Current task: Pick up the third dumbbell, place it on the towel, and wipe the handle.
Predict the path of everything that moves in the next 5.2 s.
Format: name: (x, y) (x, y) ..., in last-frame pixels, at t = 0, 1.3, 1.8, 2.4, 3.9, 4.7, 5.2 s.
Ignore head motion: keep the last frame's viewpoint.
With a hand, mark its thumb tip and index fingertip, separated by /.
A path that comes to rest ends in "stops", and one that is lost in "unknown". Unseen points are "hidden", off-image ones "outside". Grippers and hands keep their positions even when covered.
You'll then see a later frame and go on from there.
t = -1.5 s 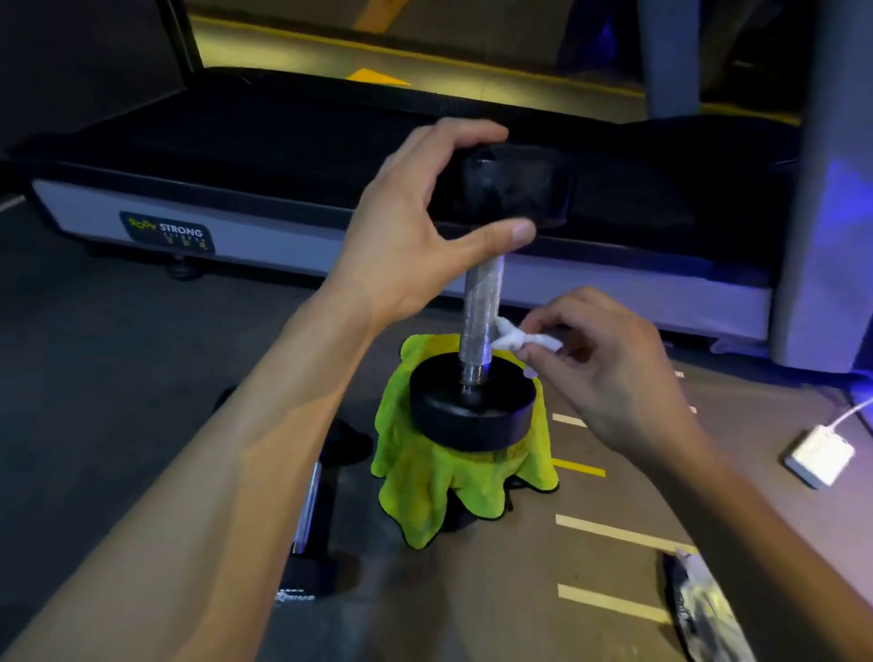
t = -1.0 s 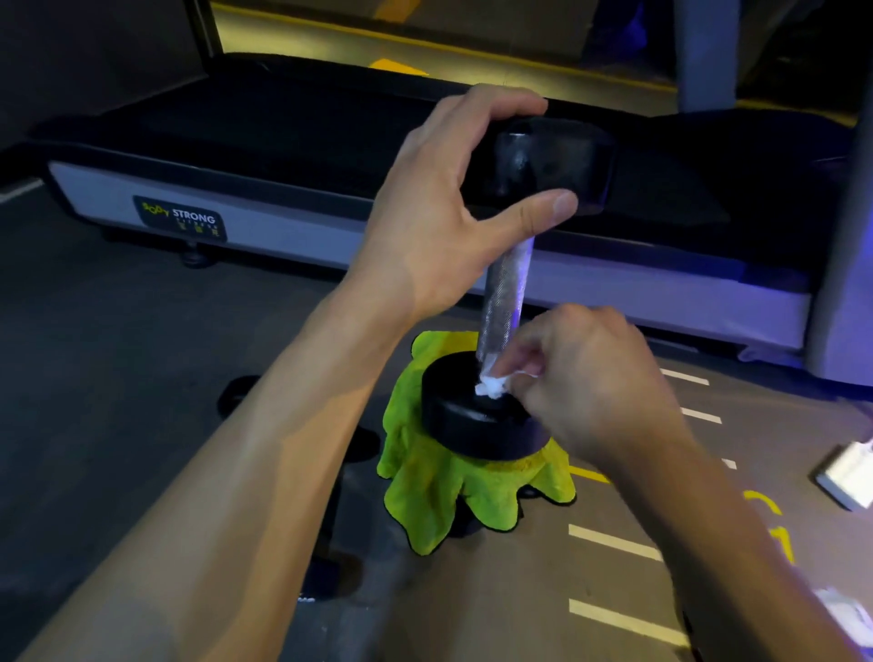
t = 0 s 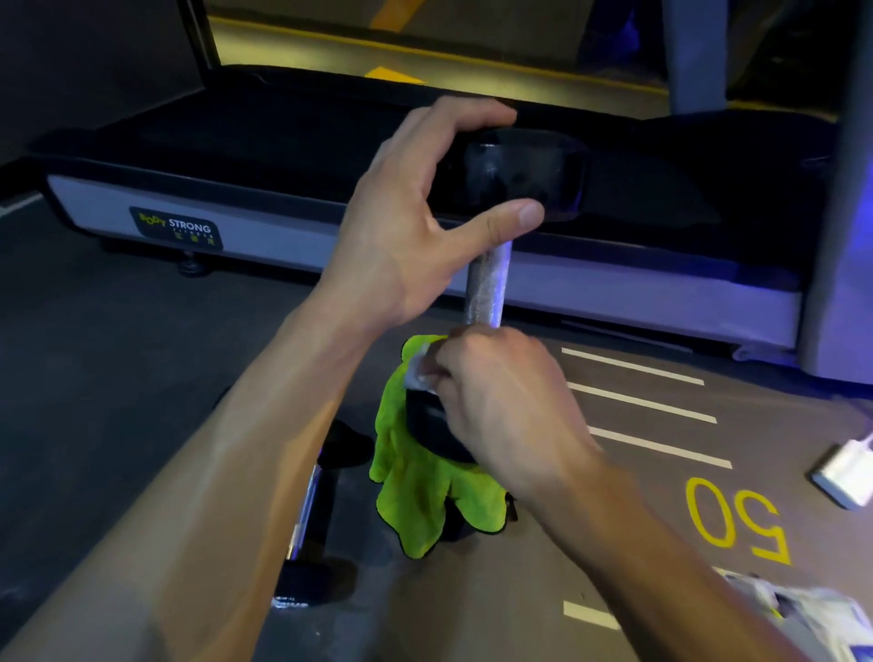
white wet wipe: (417, 373) (462, 332) (461, 294) (489, 233) (463, 315) (449, 373) (453, 382)
left hand: (534, 208)/(500, 133) (472, 138)/(492, 110) (473, 134)/(495, 110) (473, 134)/(495, 109) (477, 140)/(497, 111) (493, 183)/(486, 131) (481, 188)/(479, 135)
right hand: (443, 376)/(418, 370) (489, 332)/(479, 322) (491, 300)/(479, 280) (480, 302)/(479, 241) (456, 359)/(459, 321) (438, 399)/(438, 387) (461, 406)/(447, 396)

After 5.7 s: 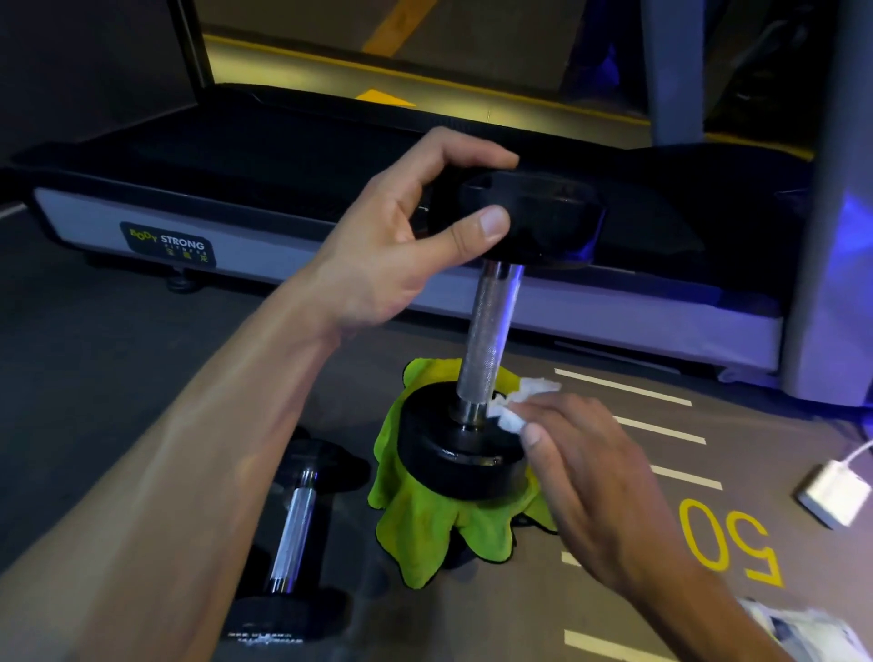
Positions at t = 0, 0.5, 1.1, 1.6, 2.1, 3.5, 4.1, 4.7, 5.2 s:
black dumbbell with chrome handle: (488, 334) (491, 325) (494, 328) (494, 324) (493, 329) (489, 344) (484, 333) (470, 331) (479, 335)
white wet wipe: (518, 404) (497, 341) (515, 291) (498, 360) (495, 345) (439, 419) (425, 421) (507, 359) (482, 296)
left hand: (492, 219)/(495, 173) (495, 213)/(501, 167) (500, 213)/(503, 166) (500, 213)/(503, 168) (496, 218)/(499, 173) (550, 249)/(503, 177) (532, 236)/(480, 170) (507, 229)/(458, 168) (531, 234)/(480, 174)
right hand: (536, 422)/(502, 407) (443, 418)/(497, 342) (432, 369)/(493, 290) (440, 432)/(484, 363) (450, 428)/(482, 358) (430, 471)/(430, 436) (422, 476)/(408, 434) (519, 367)/(511, 351) (499, 330)/(483, 318)

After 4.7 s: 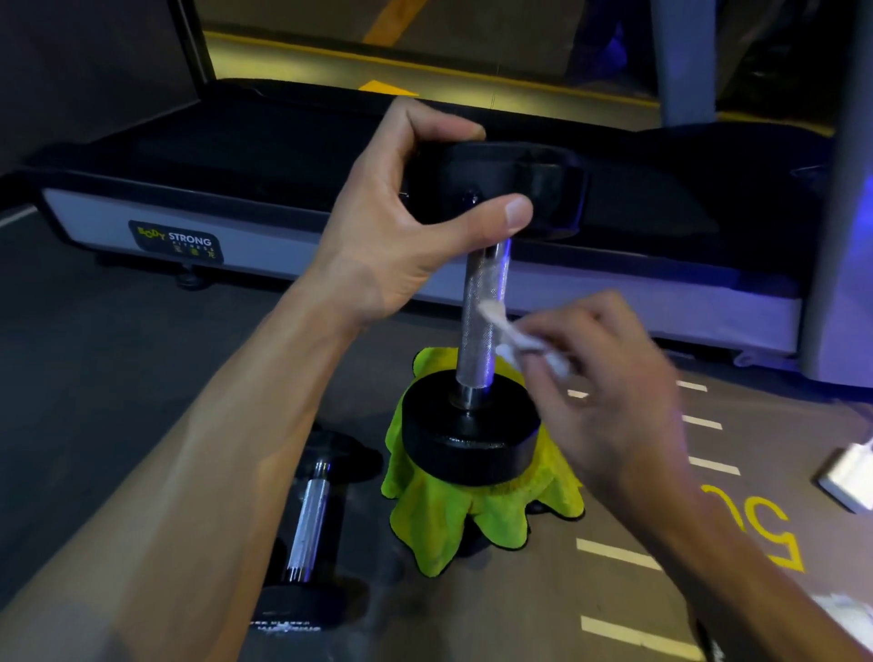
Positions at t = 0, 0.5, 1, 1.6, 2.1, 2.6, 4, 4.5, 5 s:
black dumbbell with chrome handle: (482, 314) (490, 318) (488, 315) (487, 313) (487, 313) (475, 312) (469, 311) stops
white wet wipe: (520, 343) (492, 279) (498, 279) (495, 295) (477, 359) (474, 391) (466, 355) (482, 262) (490, 245)
left hand: (517, 205)/(465, 145) (543, 210)/(488, 151) (540, 205)/(484, 149) (525, 197)/(473, 145) (519, 201)/(480, 143) (482, 199)/(452, 142) (475, 195)/(443, 142) (468, 191)/(434, 139) (463, 189)/(430, 141)
right hand: (532, 351)/(523, 334) (510, 313)/(493, 301) (512, 327)/(503, 301) (454, 363)/(470, 292) (488, 389)/(460, 369) (499, 385)/(463, 399) (465, 380)/(452, 365) (476, 332)/(470, 284) (461, 332)/(466, 260)

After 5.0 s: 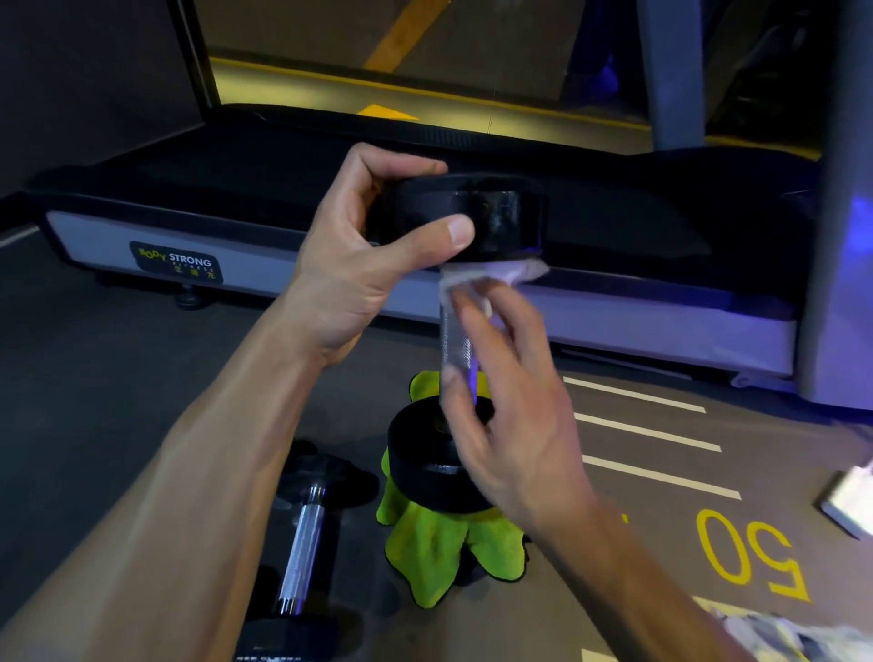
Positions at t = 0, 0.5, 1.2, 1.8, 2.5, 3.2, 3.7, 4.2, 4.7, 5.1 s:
white wet wipe: (486, 277) (462, 402) (462, 342) (476, 350) (482, 368) (477, 394) (530, 359) (491, 354) (486, 385) (478, 409)
left hand: (458, 226)/(426, 178) (511, 230)/(474, 180) (466, 229)/(453, 178) (466, 228)/(450, 175) (480, 239)/(458, 182) (486, 248)/(459, 186) (484, 248)/(458, 187) (493, 248)/(466, 188) stops
right hand: (457, 362)/(462, 291) (449, 434)/(439, 444) (473, 401)/(459, 353) (463, 385)/(474, 332) (449, 377)/(457, 368) (498, 358)/(501, 346) (533, 336)/(529, 356) (467, 368)/(478, 357) (480, 351)/(471, 375) (501, 439)/(445, 405)

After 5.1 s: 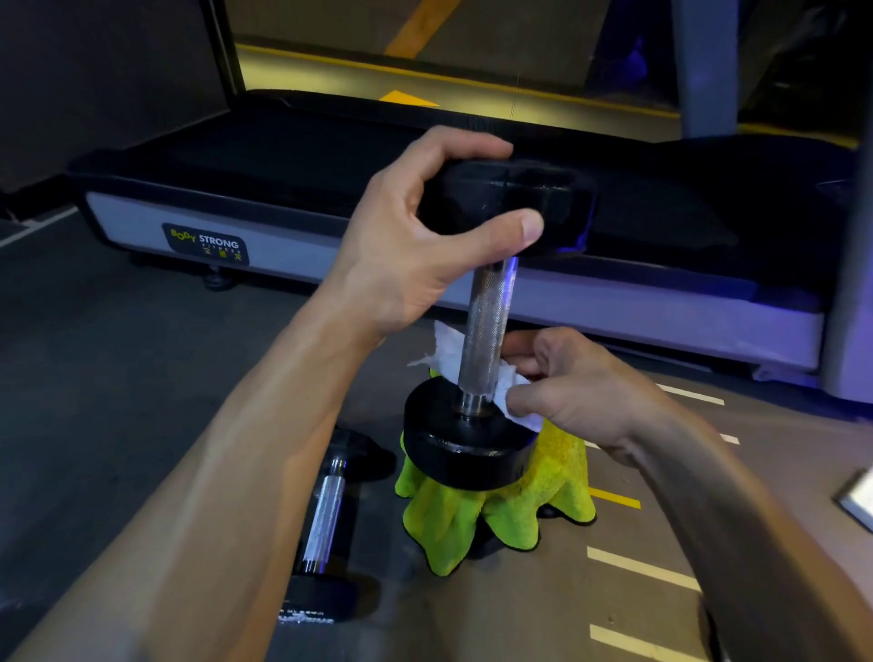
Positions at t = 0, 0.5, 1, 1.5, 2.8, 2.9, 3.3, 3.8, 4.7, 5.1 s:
white wet wipe: (499, 382) (498, 395) (462, 385) (464, 386) (473, 359) (477, 368) (451, 349) (493, 275) (476, 299) (496, 282)
left hand: (523, 225)/(498, 166) (525, 221)/(496, 163) (556, 219)/(519, 166) (559, 214)/(520, 159) (541, 221)/(505, 161) (544, 224)/(509, 162) (535, 208)/(494, 155) (533, 207)/(495, 155) (523, 196)/(485, 149) (543, 208)/(512, 155)
right hand: (520, 411)/(467, 378) (529, 394)/(502, 359) (452, 400)/(462, 368) (459, 411)/(459, 371) (416, 355)/(437, 350) (421, 382)/(432, 343) (443, 322)/(456, 308) (505, 259)/(460, 290) (462, 291)/(448, 287) (509, 255)/(471, 269)

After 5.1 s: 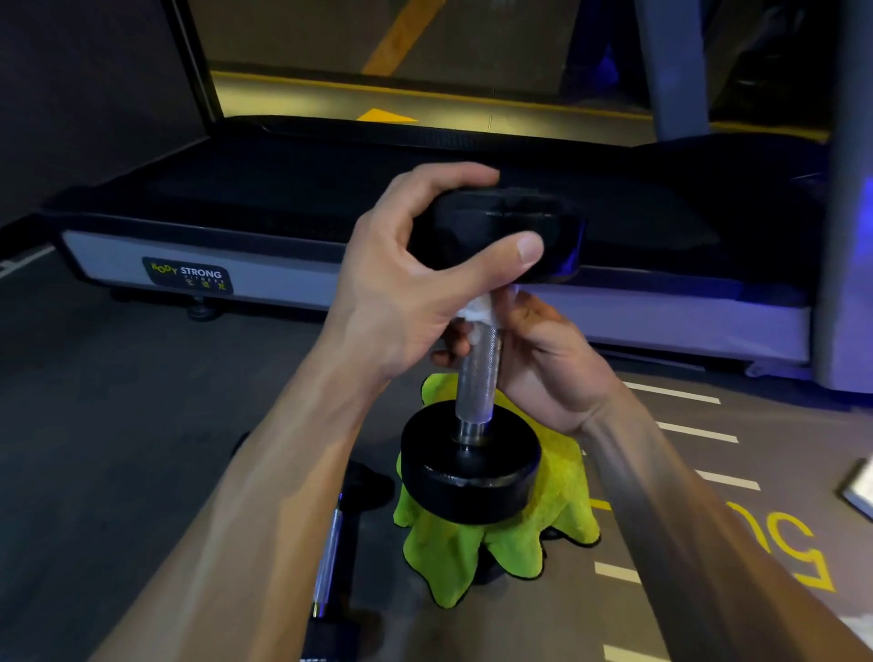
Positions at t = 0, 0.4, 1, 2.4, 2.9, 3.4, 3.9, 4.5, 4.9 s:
black dumbbell with chrome handle: (480, 354) (475, 344) (475, 344) (475, 348) (467, 345) (466, 345) (482, 351) (467, 345) (443, 344)
white wet wipe: (479, 310) (460, 385) (453, 395) (481, 324) (473, 310) (462, 322) (482, 317) (471, 387) (464, 399)
left hand: (520, 237)/(485, 183) (525, 218)/(481, 172) (521, 227)/(477, 181) (514, 227)/(474, 178) (497, 225)/(457, 176) (499, 223)/(458, 173) (536, 236)/(494, 176) (500, 228)/(458, 181) (452, 290)/(377, 244)
right hand: (490, 283)/(453, 297) (449, 399)/(452, 364) (428, 415)/(446, 402) (475, 340)/(453, 313) (465, 310)/(454, 313) (457, 351)/(478, 285) (514, 271)/(469, 305) (452, 399)/(460, 381) (456, 413)/(439, 400)

